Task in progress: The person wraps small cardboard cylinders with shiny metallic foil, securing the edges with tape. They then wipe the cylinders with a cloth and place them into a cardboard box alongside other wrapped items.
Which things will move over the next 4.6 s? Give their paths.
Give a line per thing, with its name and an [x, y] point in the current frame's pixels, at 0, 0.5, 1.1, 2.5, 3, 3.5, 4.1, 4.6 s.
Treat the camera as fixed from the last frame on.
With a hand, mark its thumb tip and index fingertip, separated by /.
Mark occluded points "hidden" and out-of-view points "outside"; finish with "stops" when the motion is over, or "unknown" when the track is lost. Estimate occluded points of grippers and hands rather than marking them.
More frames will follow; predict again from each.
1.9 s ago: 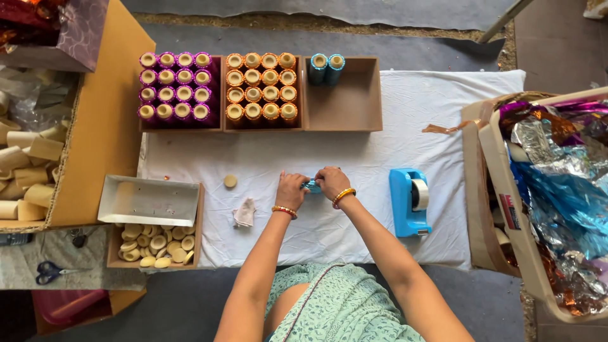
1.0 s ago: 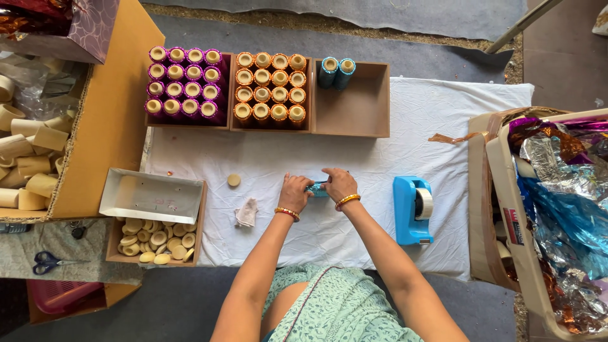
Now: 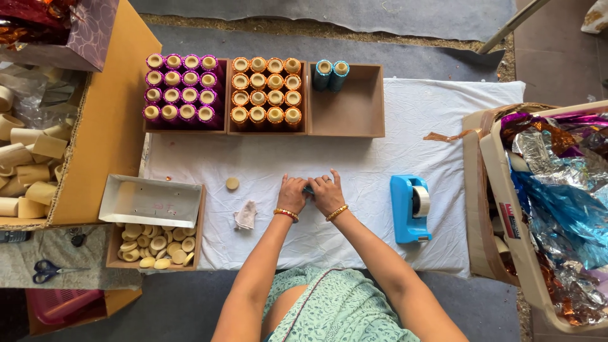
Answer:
blue foil-wrapped cylinder: [309, 189] [313, 187] [315, 182] [318, 188] stops
left hand: [307, 194]/[309, 184] [307, 188]/[305, 180] [302, 173]/[301, 156] [321, 197]/[322, 177] [326, 194]/[326, 176] [295, 182]/[275, 165] [256, 206]/[268, 201] [254, 200]/[268, 198]
right hand: [309, 194]/[309, 178] [312, 190]/[311, 180] [317, 196]/[320, 177] stops

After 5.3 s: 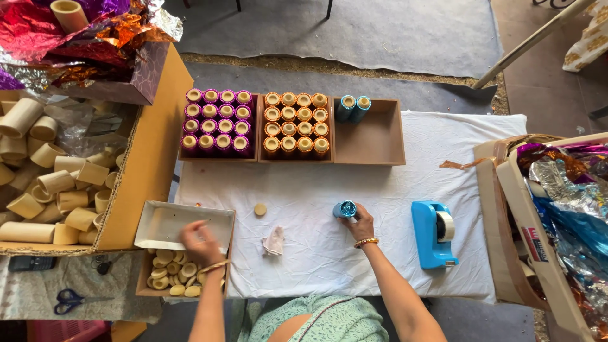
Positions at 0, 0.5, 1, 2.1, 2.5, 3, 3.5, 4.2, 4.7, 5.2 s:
round tan cap: hidden hidden hidden hidden [166, 264] [160, 261] [251, 220] [282, 226] [303, 231] [315, 224]
left hand: [203, 226]/[203, 225] [190, 233]/[189, 229] [169, 256]/[161, 251] [190, 266]/[180, 251] [176, 260]/[166, 254] [167, 255]/[157, 251] [247, 217]/[248, 211] [296, 208]/[299, 217] [307, 220]/[306, 212] [313, 215]/[315, 213]

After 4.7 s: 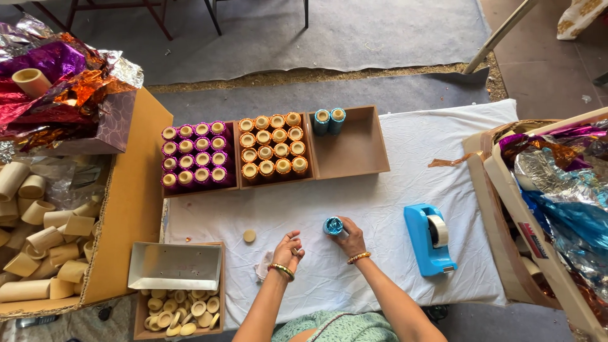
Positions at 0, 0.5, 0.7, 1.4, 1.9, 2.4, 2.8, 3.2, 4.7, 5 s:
blue foil-wrapped cylinder: [333, 226] [333, 226] [332, 227] [331, 230] [347, 217] [374, 193] [366, 182] [365, 181] stops
round tan cap: [295, 251] [308, 241] [301, 246] [281, 228] [295, 249] [303, 239] [312, 236] [312, 236] [290, 249] [283, 234]
left hand: [297, 239]/[296, 231] [302, 233]/[305, 231] [293, 235]/[301, 237] [273, 217]/[279, 214] [291, 238]/[299, 235] [294, 232]/[300, 236] [304, 235]/[305, 235] [305, 239]/[305, 239] [288, 238]/[296, 238] [290, 253]/[292, 240]
right hand: [327, 234]/[334, 218] [328, 234]/[333, 218] [327, 234]/[333, 218] [327, 237]/[335, 221] [339, 224]/[352, 212] [364, 199]/[376, 192] [357, 191]/[372, 180] [357, 189]/[371, 177] [486, 303]/[497, 308] unknown

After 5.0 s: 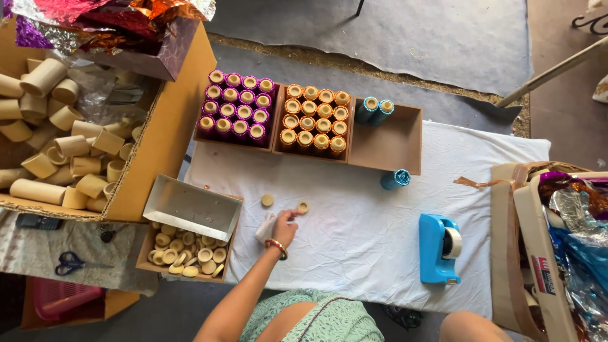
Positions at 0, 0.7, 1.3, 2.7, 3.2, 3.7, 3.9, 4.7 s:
round tan cap: [303, 208] [303, 208] [303, 208] [329, 209] [328, 206] [326, 203] [326, 205] [326, 211]
small pinkish-white cloth: [267, 227] [267, 227] [288, 227] [354, 211] [324, 202] [340, 204] [326, 205] [331, 221]
left hand: [297, 226]/[302, 215] [299, 248]/[304, 246] [286, 233]/[282, 226] [322, 206]/[327, 202] [322, 212]/[320, 201] [328, 216]/[324, 197] [322, 207]/[320, 198] [319, 216]/[326, 201]

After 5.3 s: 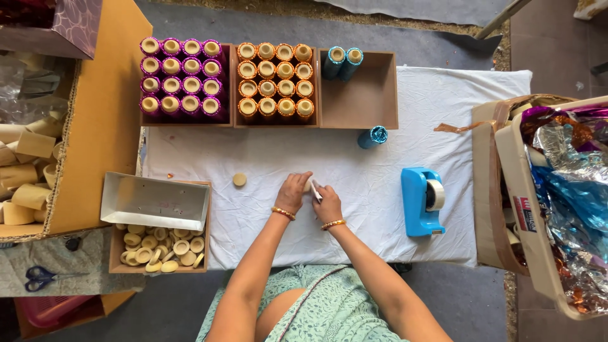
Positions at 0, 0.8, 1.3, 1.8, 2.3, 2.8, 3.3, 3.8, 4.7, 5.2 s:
round tan cap: [307, 186] [301, 182] [304, 181] [305, 181] [305, 180] [305, 179] [306, 177] [304, 180] [296, 183] [288, 189]
small pinkish-white cloth: [315, 191] [320, 178] [316, 188] [306, 184] [300, 181] [297, 172] [308, 171] [309, 189] [319, 186] [303, 192]
left hand: [300, 189]/[308, 172] [298, 189]/[300, 164] [298, 185]/[305, 160] [295, 183]/[300, 162] [296, 183]/[298, 162] [298, 182]/[290, 158] [298, 189]/[294, 158] [295, 189]/[300, 161] [298, 188]/[293, 178] [297, 198]/[292, 182]
right hand: [315, 197]/[314, 183] [317, 189]/[315, 177] [316, 192]/[314, 179] [307, 190]/[303, 177] [301, 186]/[297, 179] [300, 179]/[294, 172] [309, 182]/[308, 172] [307, 193]/[307, 186] [317, 192]/[318, 182] [302, 194]/[303, 189]

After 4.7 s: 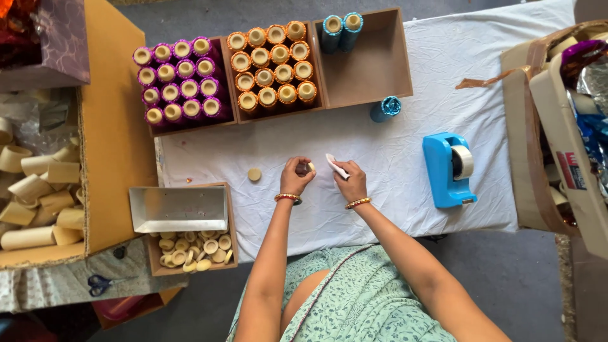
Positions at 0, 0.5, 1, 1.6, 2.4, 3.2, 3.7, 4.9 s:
small pinkish-white cloth: [336, 166] [320, 175] [310, 172] [326, 168] [316, 173] [321, 170] [323, 172] [327, 164]
right hand: [335, 172]/[334, 162] [319, 177]/[320, 172] [316, 179]/[315, 176] [322, 168]/[322, 164] [319, 177]/[315, 174] [323, 173]/[316, 170] [325, 177]/[317, 170] [330, 170]/[321, 160]

